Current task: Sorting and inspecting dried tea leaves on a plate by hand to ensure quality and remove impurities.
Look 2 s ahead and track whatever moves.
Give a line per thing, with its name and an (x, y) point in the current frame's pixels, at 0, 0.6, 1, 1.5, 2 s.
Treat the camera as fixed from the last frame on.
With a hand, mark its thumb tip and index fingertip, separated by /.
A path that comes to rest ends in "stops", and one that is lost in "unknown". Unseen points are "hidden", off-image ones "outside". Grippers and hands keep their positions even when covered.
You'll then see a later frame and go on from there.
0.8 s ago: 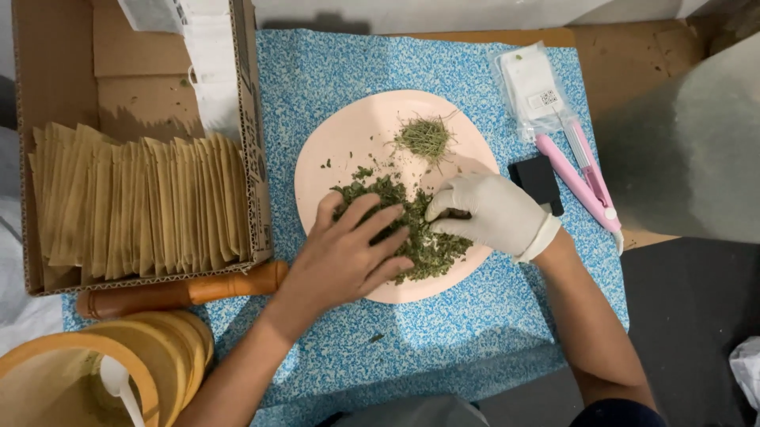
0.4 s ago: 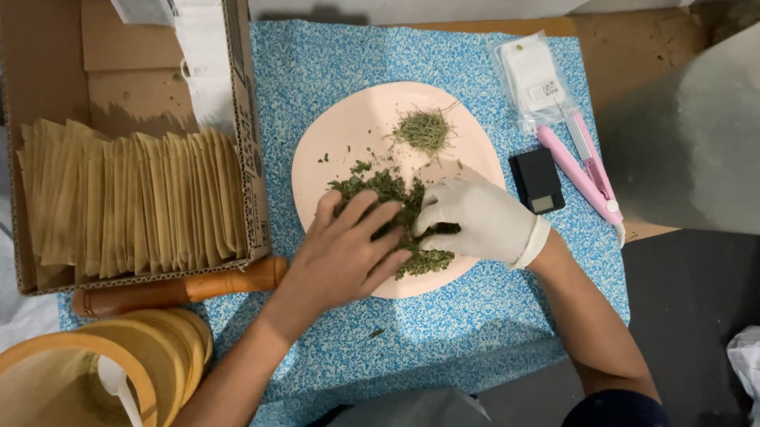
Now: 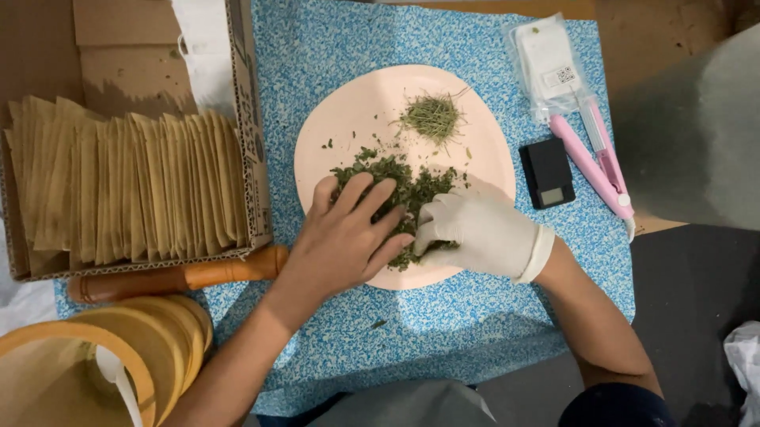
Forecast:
left hand: (415, 241)/(397, 215) (423, 254)/(411, 237) (426, 256)/(414, 225) (422, 251)/(406, 217) (417, 242)/(388, 219)
right hand: (417, 258)/(420, 249) (441, 212)/(434, 201) (436, 213)/(430, 203) (434, 206)/(435, 198) (407, 210)/(411, 198)

